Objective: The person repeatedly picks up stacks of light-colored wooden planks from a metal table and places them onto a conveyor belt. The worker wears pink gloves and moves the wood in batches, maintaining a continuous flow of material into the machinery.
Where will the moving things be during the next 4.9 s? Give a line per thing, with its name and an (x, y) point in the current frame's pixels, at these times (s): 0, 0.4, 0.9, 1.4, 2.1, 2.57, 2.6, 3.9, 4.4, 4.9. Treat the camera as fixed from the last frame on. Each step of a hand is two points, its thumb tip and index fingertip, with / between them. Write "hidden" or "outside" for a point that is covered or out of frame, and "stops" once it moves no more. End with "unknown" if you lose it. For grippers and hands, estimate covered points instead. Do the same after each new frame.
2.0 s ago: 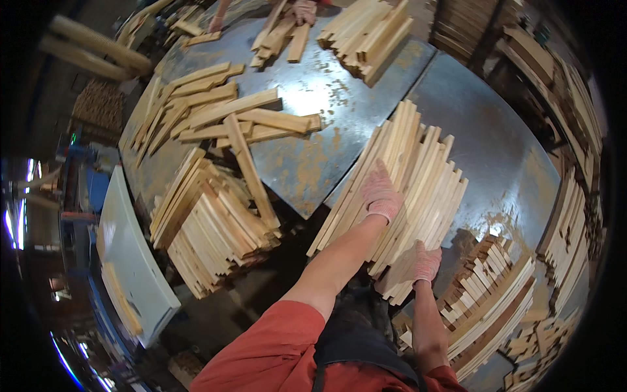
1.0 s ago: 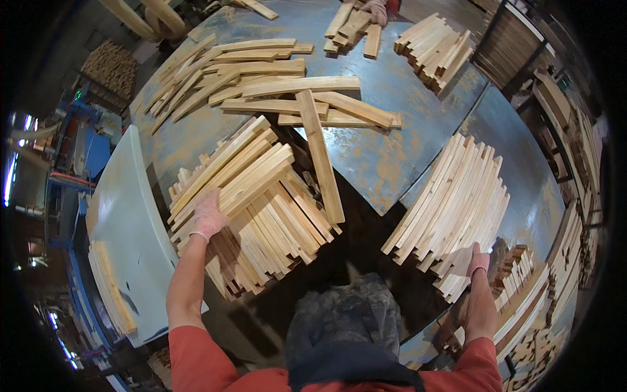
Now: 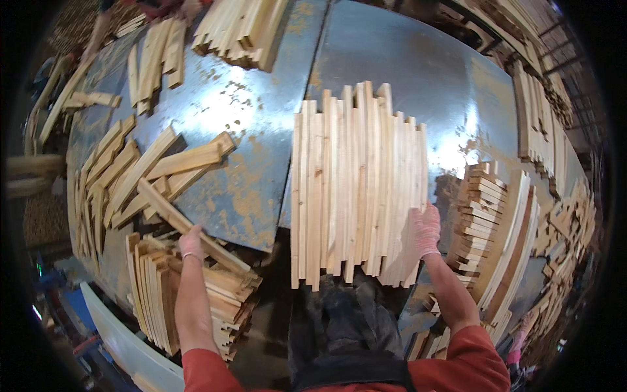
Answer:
wide batch of pale wooden planks: (358, 186) (356, 189) (356, 192) (350, 211) (183, 386) outside outside outside outside outside
long tan wooden plank: (191, 230) (179, 162) (182, 146) stops
left hand: (198, 224)/(193, 233) (185, 185)/(189, 183) (304, 206)/(290, 192) (300, 245)/(294, 224) outside outside outside outside outside outside
right hand: (414, 210)/(424, 200) (419, 206)/(426, 194) (410, 203)/(414, 191) (417, 222)/(408, 208) (206, 385)/(189, 354) (191, 382)/(187, 374) (189, 381)/(184, 373) outside outside outside

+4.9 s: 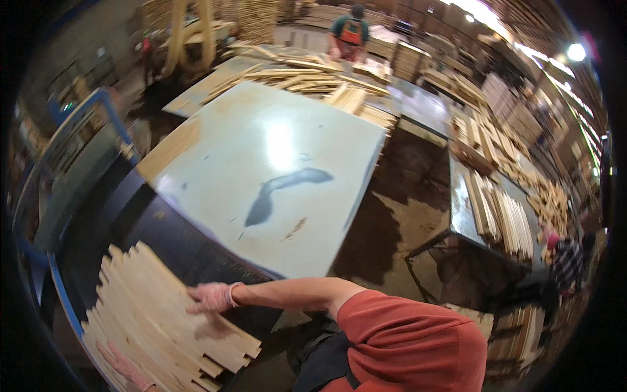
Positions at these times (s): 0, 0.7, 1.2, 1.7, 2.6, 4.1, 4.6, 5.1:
handful of wooden planks: hidden (502, 219) (502, 219) (502, 219) (495, 215) (485, 212) (503, 196) (490, 156)
left hand: (107, 346)/(96, 348) (340, 267)/(336, 271) (368, 245)/(362, 248) (423, 193)/(422, 193) (476, 219)/(471, 221) (490, 235)/(480, 235) (464, 214)/(459, 200) (467, 215)/(460, 200)
right hand: (192, 313)/(197, 302) (411, 258)/(415, 264) (420, 295)/(418, 304) (465, 246)/(468, 252) (496, 225)/(491, 224) (485, 224)/(492, 226) (506, 198)/(509, 198) (492, 155)/(499, 156)

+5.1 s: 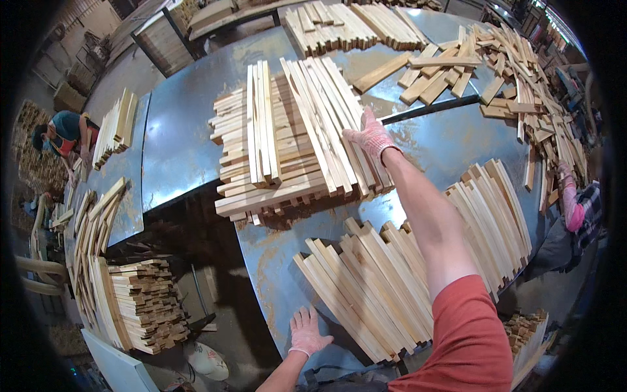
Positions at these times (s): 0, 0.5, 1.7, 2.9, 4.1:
wide batch of pale wooden planks: (372, 289) (372, 289) (361, 298) (264, 369) outside
left hand: (331, 337)/(310, 307) (328, 332)/(307, 304) (301, 312)/(284, 299) outside/(232, 378) outside
right hand: (346, 134)/(371, 106) (444, 274)/(461, 262) (429, 296)/(438, 280) (333, 366)/(330, 350) outside

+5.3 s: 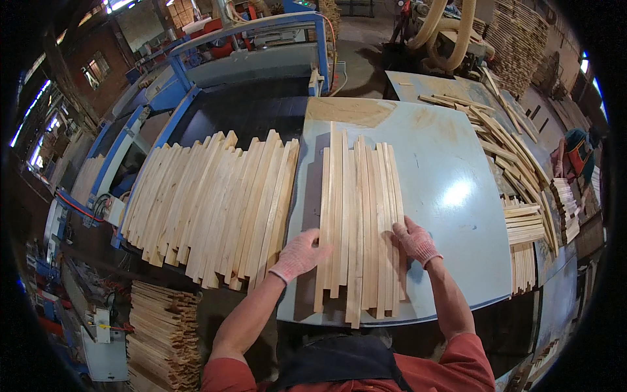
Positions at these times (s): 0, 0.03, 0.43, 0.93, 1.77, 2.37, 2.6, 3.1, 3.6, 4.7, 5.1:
wide batch of pale wooden planks: (191, 201) (191, 201) (177, 204) (230, 107) stops
short row of pale wooden planks: (265, 211) (265, 211) (265, 211) (277, 216) (284, 103) stops
left hand: (327, 248)/(321, 241) (323, 253)/(320, 246) (173, 236)/(172, 228) (122, 215)/(108, 207) (135, 243)/(141, 240) (219, 335)/(221, 338) (219, 335)/(221, 336) (218, 310)/(223, 313) (216, 308)/(218, 311) (238, 283)/(254, 268) (319, 315)/(320, 271)
right hand: (394, 226)/(407, 214) (397, 226)/(412, 212) (319, 213)/(329, 199) (301, 198)/(304, 203) (332, 225)/(337, 205) (335, 229)/(342, 206) (333, 229)/(340, 206) (331, 229)/(339, 207) (325, 219)/(329, 210) (317, 338)/(326, 329) (336, 319)/(340, 312)

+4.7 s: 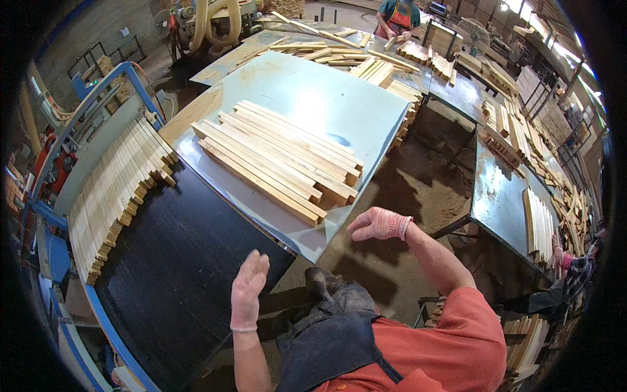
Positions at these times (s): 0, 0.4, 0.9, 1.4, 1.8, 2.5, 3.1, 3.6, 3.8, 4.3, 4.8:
wide batch of pale wooden planks: (279, 162) (279, 159) (282, 155) (276, 152) (272, 152) (283, 149) (283, 149) (283, 149) (283, 149) (274, 149) (274, 153)
bark-edged wooden plank: hidden hidden hidden hidden (276, 139) (324, 124) (241, 196) (225, 208) (228, 203) (220, 208) (227, 210)
left hand: (263, 274)/(257, 254) (331, 229)/(293, 197) (312, 214)/(278, 190) (314, 215)/(279, 192) (316, 215)/(277, 191) (295, 187)/(285, 174) (245, 210)/(238, 199) (226, 221)/(219, 213) (238, 218)/(227, 209) (239, 229)/(232, 213) (239, 215)/(239, 210)
right hand: (353, 238)/(348, 231) (343, 215)/(338, 213) (351, 210)/(344, 189) (341, 201)/(329, 178) (334, 167)/(333, 138) (403, 132)/(418, 100) (334, 183)/(329, 166) (311, 217)/(301, 197) (310, 231)/(293, 208) (303, 185)/(300, 171) (294, 195)/(296, 190)

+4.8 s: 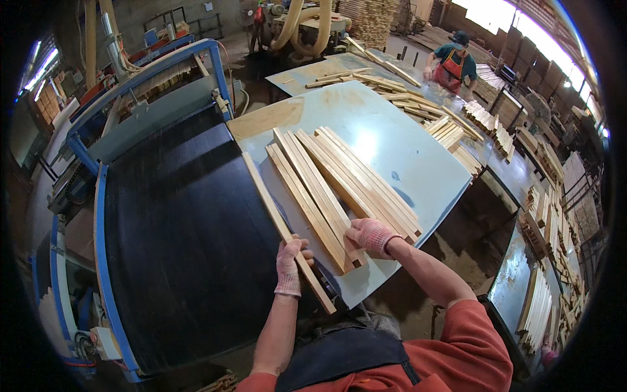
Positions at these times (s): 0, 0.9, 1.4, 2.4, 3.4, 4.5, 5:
bark-edged wooden plank: (284, 233) (299, 219) (473, 228) (516, 207) (543, 207) hidden hidden
pale wooden plank: (325, 196) (378, 179) (477, 227) (518, 208) (544, 209) hidden hidden
left hand: (296, 242)/(295, 236) (313, 228)/(315, 215) (476, 247)/(474, 238) (493, 212)/(488, 213) (493, 201)/(489, 204) (487, 214)/(486, 216) (438, 279)/(433, 274)
right hand: (350, 238)/(352, 234) (395, 245)/(405, 220) (463, 293)/(473, 276) (514, 221)/(515, 225) (536, 210)/(543, 213) (508, 192)/(509, 187) (458, 187)/(447, 180)

